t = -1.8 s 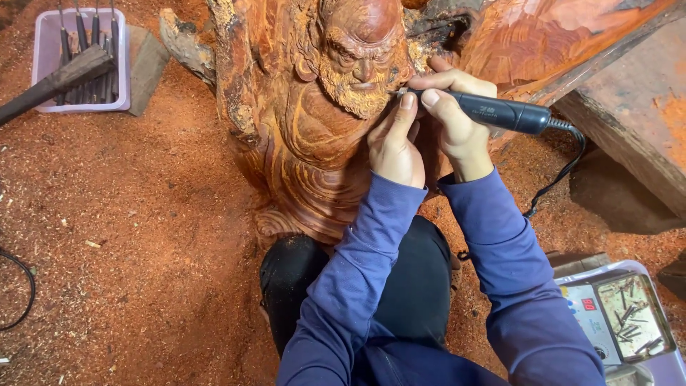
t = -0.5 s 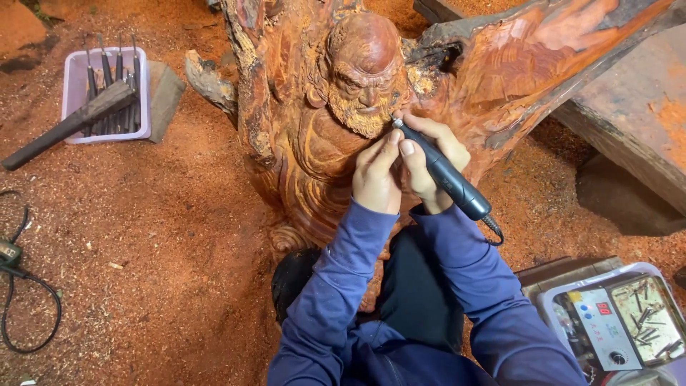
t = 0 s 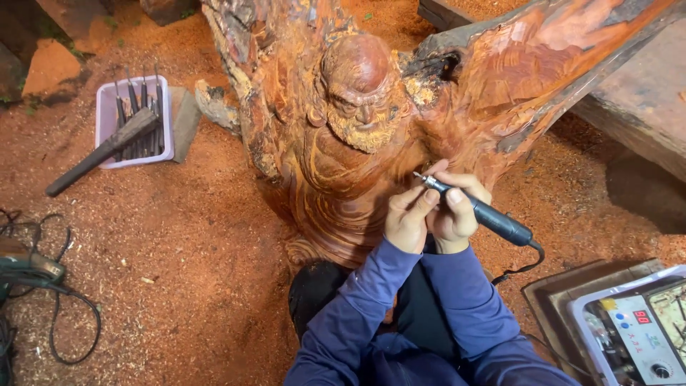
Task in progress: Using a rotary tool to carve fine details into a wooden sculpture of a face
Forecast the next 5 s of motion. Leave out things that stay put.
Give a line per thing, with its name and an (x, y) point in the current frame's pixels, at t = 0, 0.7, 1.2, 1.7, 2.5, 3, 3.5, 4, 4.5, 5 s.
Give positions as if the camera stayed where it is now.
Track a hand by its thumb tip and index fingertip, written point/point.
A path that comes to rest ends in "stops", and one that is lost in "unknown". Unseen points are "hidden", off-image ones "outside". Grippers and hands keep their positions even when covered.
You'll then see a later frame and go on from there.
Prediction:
black corded rotary carving tool: (479, 211) (443, 195) (407, 178) (409, 184) (408, 190) (409, 192) (414, 194) stops
left hand: (437, 194)/(444, 171) (386, 165)/(403, 160) (364, 148)/(372, 163) (368, 148)/(376, 165) (370, 149)/(374, 168) (371, 150)/(376, 169) (373, 153)/(379, 167) (376, 154)/(381, 166) (377, 155)/(382, 165) (375, 152)/(381, 172)
right hand: (451, 194)/(438, 171) (386, 165)/(390, 151) (355, 146)/(359, 134) (356, 147)/(361, 134) (358, 151)/(363, 137) (356, 153)/(363, 138) (357, 153)/(364, 140) (358, 153)/(364, 140) (358, 152)/(363, 141) (366, 154)/(371, 139)

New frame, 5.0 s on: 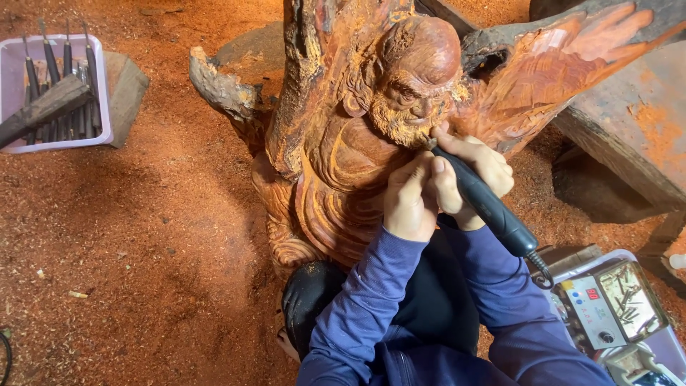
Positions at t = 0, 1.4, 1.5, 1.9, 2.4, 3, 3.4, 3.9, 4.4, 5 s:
black corded rotary carving tool: (485, 200) (486, 191) (489, 191) (484, 192) (483, 191) (487, 193) (495, 186) stops
left hand: (425, 150)/(436, 173) (424, 149)/(442, 160) (427, 147)/(445, 158) (426, 148)/(444, 157) (425, 147)/(444, 157) (427, 147)/(446, 161) (431, 145)/(450, 161) (428, 144)/(445, 153) stops
right hand: (432, 154)/(432, 137) (438, 147)/(438, 131) (441, 148)/(440, 131) (440, 150)/(440, 133) (440, 149)/(439, 133) (438, 149)/(437, 134) (441, 147)/(437, 134) (444, 142)/(441, 132) stops

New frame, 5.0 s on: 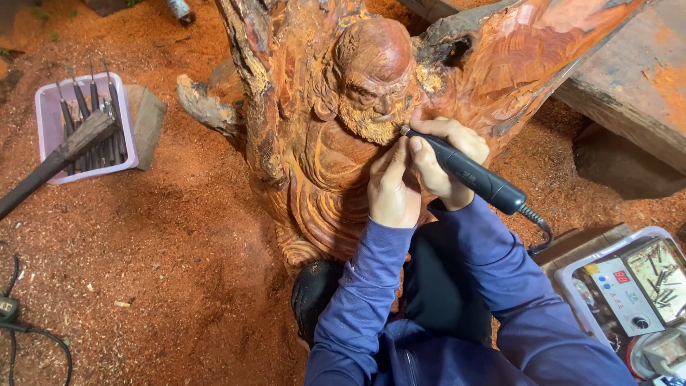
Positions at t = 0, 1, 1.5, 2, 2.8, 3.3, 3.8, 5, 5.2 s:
black corded rotary carving tool: (466, 170) (518, 157) (496, 136) (493, 138) (487, 134) (486, 136) (493, 125) (520, 149) (505, 124)
left hand: (400, 139)/(416, 143) (463, 140)/(464, 126) (432, 126)/(439, 110) (429, 129)/(430, 108) (426, 121)/(434, 109) (424, 120)/(436, 108) (435, 114)/(442, 99) (469, 135)/(466, 120) (436, 132)/(441, 118)
right hand: (411, 136)/(408, 129) (472, 145)/(458, 123) (454, 128)/(443, 104) (450, 129)/(437, 106) (442, 122)/(433, 100) (444, 120)/(437, 99) (454, 113)/(444, 89) (469, 141)/(454, 122) (458, 123)/(441, 110)

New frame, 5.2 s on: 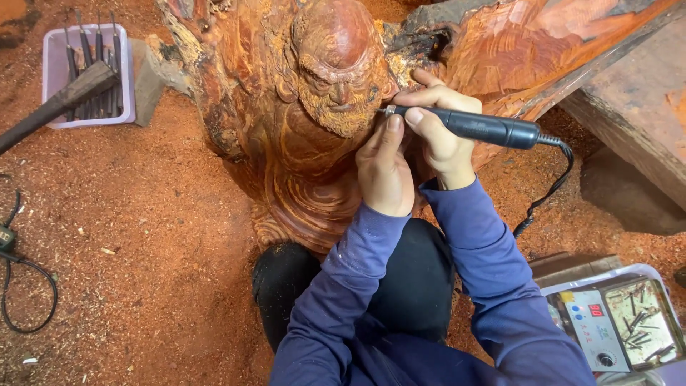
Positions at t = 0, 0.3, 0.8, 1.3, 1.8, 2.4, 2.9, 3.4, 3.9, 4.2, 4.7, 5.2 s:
black corded rotary carving tool: (466, 123) (460, 115) (464, 106) (470, 110) (465, 107) (467, 118) (458, 130) (456, 135) (459, 134) (459, 130) stops
right hand: (414, 115)/(400, 99) (407, 104)/(394, 92) (407, 98)/(394, 87) (417, 105)/(400, 88) (409, 105)/(392, 92) (414, 111)/(400, 96) (408, 122)/(398, 104) (406, 127)/(397, 108) (405, 125)/(397, 108) (403, 119)/(396, 101) stops

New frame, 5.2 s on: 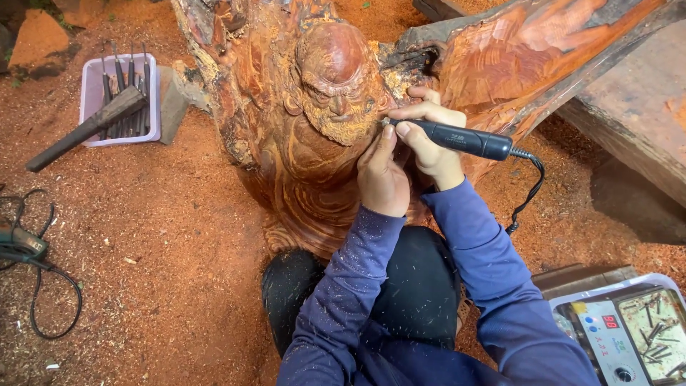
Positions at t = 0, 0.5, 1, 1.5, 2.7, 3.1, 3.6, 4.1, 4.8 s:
black corded rotary carving tool: (449, 136) (455, 136) (450, 136) (450, 136) (343, 136) (332, 142) (329, 136) (356, 162) (361, 173)
left hand: (391, 125)/(393, 116) (396, 123)/(400, 115) (393, 123)/(398, 115) (392, 122)/(398, 114) (327, 112)/(322, 133) (326, 116)/(317, 130) (317, 107)/(305, 124) (344, 127)/(332, 146) (352, 135)/(344, 144)
right hand: (398, 126)/(392, 113) (403, 124)/(397, 113) (400, 123)/(394, 111) (401, 121)/(395, 109) (291, 93)/(303, 81) (292, 97)/(304, 87) (301, 98)/(311, 87) (317, 105)/(330, 99) (317, 108)/(334, 101)

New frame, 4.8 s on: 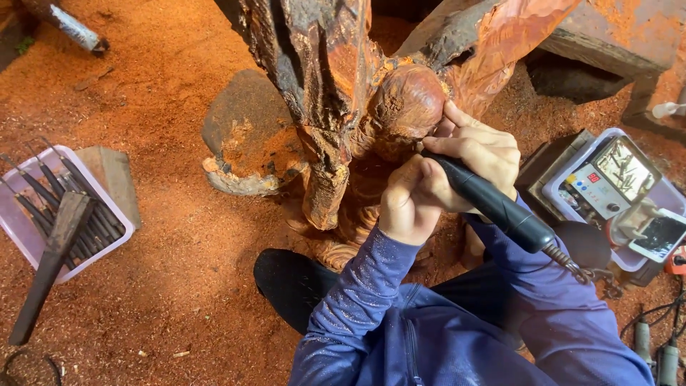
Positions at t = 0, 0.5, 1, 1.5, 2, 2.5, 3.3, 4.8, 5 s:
black corded rotary carving tool: (489, 199) (501, 199) (498, 196) (487, 207) (495, 204) (508, 197) (508, 189) (538, 234) (535, 224)
left hand: (419, 156)/(425, 171) (426, 160)/(433, 168) (419, 161)/(432, 173) (419, 164)/(426, 177) (424, 164)/(433, 173) (426, 162)/(440, 174) (421, 162)/(439, 173) (467, 198)/(487, 202) (467, 191)/(486, 196)
right hand: (418, 160)/(423, 143) (430, 158)/(434, 142) (429, 156)/(431, 141) (425, 164)/(429, 148) (430, 161)/(432, 145) (442, 154)/(440, 142) (441, 152)/(438, 139) (476, 207)/(473, 185) (480, 200)/(477, 176)

